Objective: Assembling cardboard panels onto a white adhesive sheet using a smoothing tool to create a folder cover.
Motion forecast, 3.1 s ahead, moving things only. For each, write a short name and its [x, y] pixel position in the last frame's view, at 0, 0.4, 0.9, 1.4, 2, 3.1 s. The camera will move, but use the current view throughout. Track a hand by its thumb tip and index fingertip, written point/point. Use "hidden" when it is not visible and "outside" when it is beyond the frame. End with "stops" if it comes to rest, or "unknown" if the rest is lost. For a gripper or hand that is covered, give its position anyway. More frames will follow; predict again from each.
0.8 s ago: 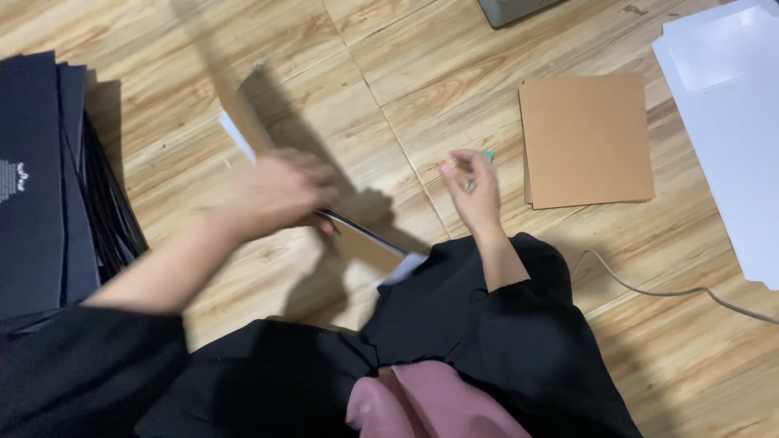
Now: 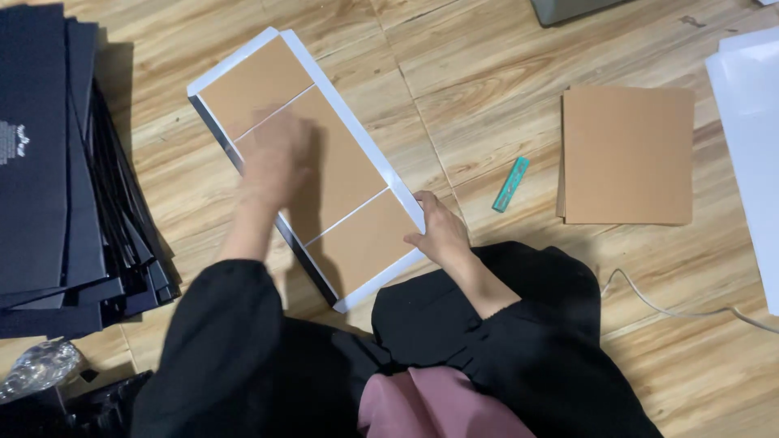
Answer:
folder cover sheet with brown cardboard panels: [308, 170] [306, 158] [304, 159] [299, 156] stops
small teal ruler: [511, 184] [511, 184] [511, 184] [511, 184] [519, 178] [402, 204]
left hand: [313, 172]/[304, 143] [344, 149]/[382, 129] [348, 208]/[363, 142] [363, 190]/[369, 163] [353, 187]/[367, 161] [351, 189]/[364, 160]
right hand: [408, 243]/[417, 198] [406, 236]/[402, 189] [407, 240]/[396, 199] [473, 185]/[487, 177] [504, 181]/[548, 166] [411, 212]/[404, 200]

